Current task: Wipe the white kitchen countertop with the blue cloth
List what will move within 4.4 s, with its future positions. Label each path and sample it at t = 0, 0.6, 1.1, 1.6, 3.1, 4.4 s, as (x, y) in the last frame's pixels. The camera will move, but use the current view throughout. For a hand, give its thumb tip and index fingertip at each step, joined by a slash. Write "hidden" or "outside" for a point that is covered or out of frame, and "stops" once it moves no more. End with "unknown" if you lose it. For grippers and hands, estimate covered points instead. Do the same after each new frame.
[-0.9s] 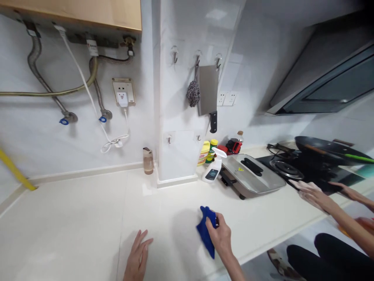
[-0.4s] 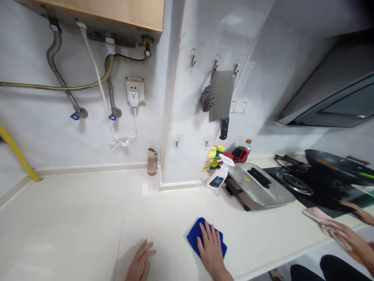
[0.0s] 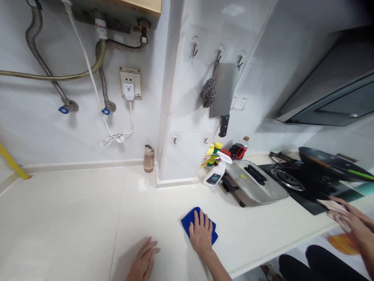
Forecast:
blue cloth: (199, 226) (200, 226) (200, 226) (200, 226) (200, 226) (179, 227)
left hand: (153, 258)/(159, 251) (183, 250)/(185, 248) (196, 252)/(194, 263) (191, 250)/(192, 265) (182, 249)/(186, 252) (189, 235)/(183, 216)
right hand: (192, 224)/(195, 212) (187, 232)/(186, 221) (192, 240)/(188, 231) (193, 238)/(190, 230) (187, 239)/(185, 246) (227, 244)/(227, 234)

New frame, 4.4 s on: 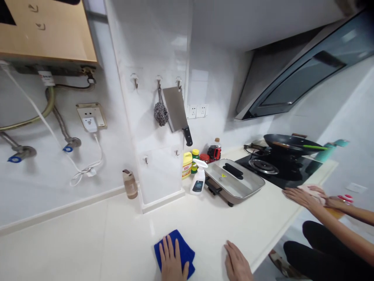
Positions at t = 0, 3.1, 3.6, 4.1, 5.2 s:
blue cloth: (174, 254) (106, 216) (106, 213) (136, 240) (196, 251)
left hand: (186, 261)/(176, 239) (118, 214)/(116, 204) (120, 211)/(118, 201) (148, 243)/(147, 225) (210, 266)/(207, 241)

